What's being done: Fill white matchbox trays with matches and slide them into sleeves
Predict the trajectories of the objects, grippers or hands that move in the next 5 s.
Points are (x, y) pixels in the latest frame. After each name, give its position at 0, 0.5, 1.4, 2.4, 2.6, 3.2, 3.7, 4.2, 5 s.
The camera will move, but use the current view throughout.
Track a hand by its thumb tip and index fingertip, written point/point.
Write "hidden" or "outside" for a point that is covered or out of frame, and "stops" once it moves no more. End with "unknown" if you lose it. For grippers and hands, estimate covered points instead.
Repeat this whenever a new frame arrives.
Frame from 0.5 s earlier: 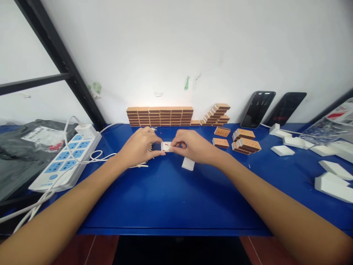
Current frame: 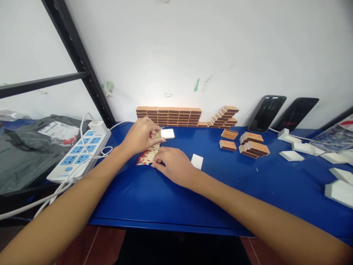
white matchbox tray: (168, 134) (168, 133) (169, 137) (175, 143) (176, 143) (175, 145) (175, 145) (174, 144) (171, 135)
small bunch of red-tipped matches: hidden hidden (166, 153) (175, 144) (175, 144) (175, 140) (175, 144) (173, 144) (171, 137)
left hand: (165, 140)/(161, 132) (165, 140)/(161, 132) (167, 143)/(165, 136) (173, 152)/(171, 141) (173, 152)/(172, 141) (170, 150)/(172, 139) (173, 153)/(172, 141) (174, 153)/(173, 142) (168, 141)/(165, 133)
right hand: (154, 164)/(158, 168) (152, 162)/(154, 165) (169, 151)/(172, 153) (177, 144)/(178, 143) (177, 145)/(179, 146) (180, 142)/(182, 142) (179, 145)/(180, 145) (176, 143)/(178, 145) (153, 165)/(152, 167)

